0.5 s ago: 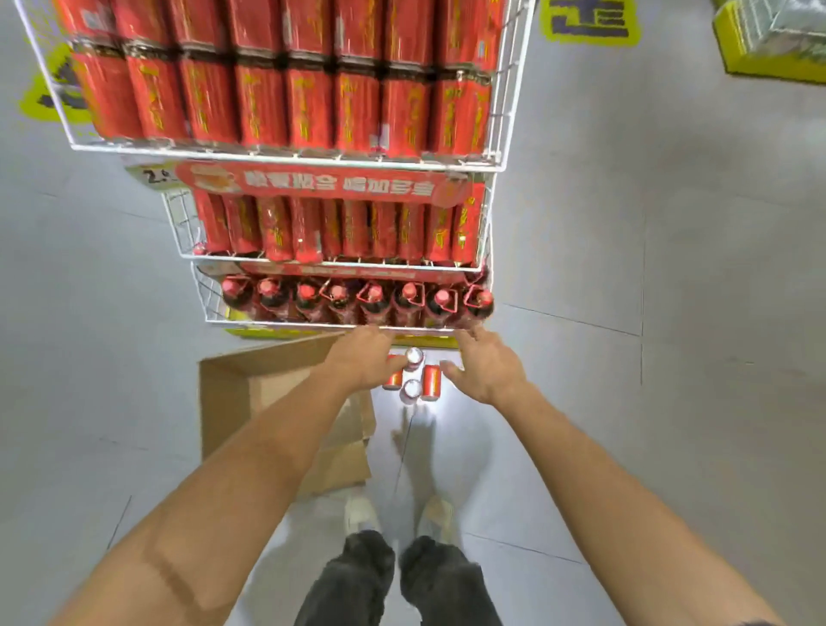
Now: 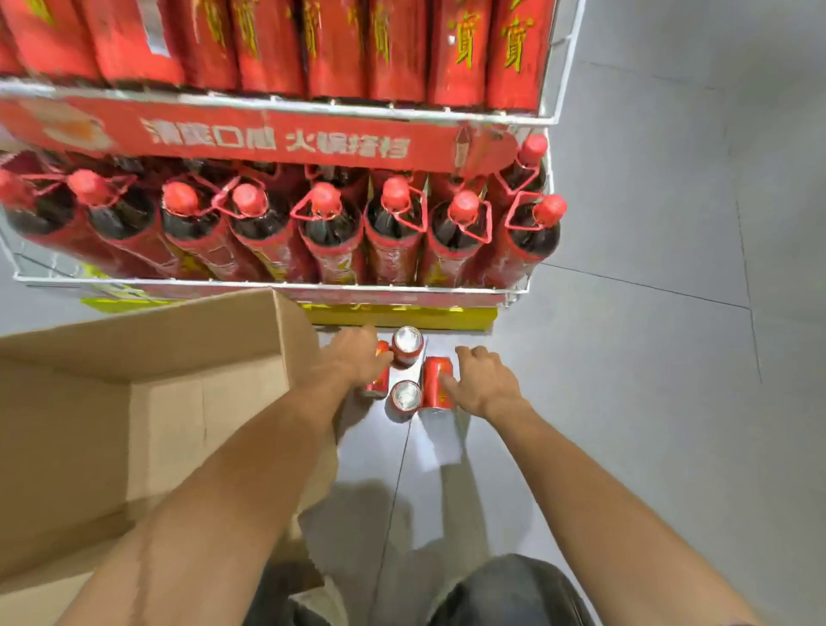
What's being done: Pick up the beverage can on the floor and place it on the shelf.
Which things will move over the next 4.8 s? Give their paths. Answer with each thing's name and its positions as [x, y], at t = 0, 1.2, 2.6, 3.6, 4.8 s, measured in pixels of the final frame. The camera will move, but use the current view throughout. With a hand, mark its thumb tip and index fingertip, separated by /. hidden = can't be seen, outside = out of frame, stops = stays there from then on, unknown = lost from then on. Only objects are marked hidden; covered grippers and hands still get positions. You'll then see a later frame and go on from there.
red beverage can: [377, 370] [342, 195] hidden hidden hidden
red beverage can: [438, 383] [536, 63] hidden hidden hidden
left hand: [389, 352]/[366, 346] [368, 163]/[302, 148] unknown
right hand: [443, 371]/[461, 353] [473, 121]/[527, 85] unknown

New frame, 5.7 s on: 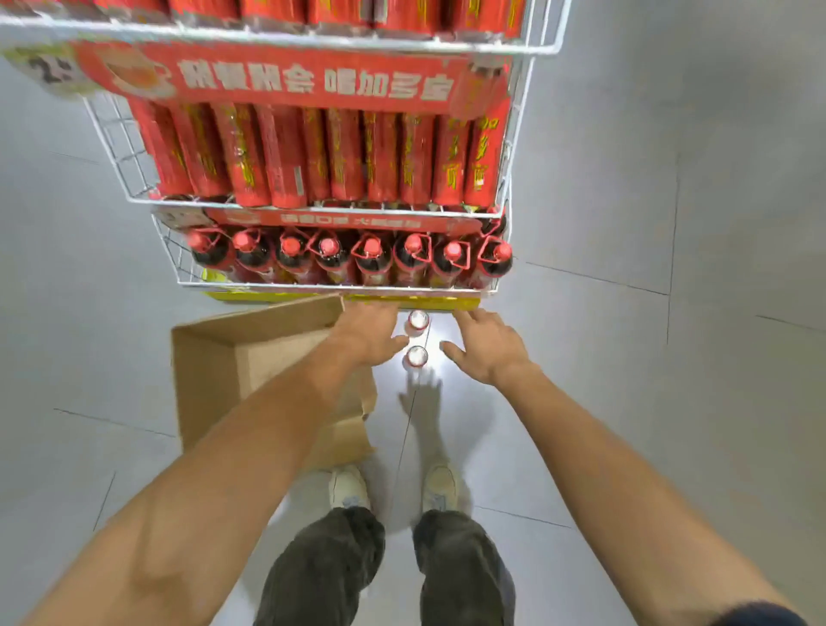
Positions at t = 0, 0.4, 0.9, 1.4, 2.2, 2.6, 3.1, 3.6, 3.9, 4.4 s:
red beverage can: [416, 358] [416, 358] [420, 357] [418, 357] outside hidden hidden hidden hidden hidden
red beverage can: [417, 323] [417, 323] [418, 322] [422, 321] outside hidden hidden hidden hidden hidden
left hand: [406, 336]/[385, 321] [416, 351]/[406, 338] [431, 359]/[422, 355] [429, 357]/[418, 352] outside unknown
right hand: [443, 343]/[460, 321] [424, 337]/[437, 325] [413, 335]/[421, 315] [417, 331]/[421, 316] outside unknown

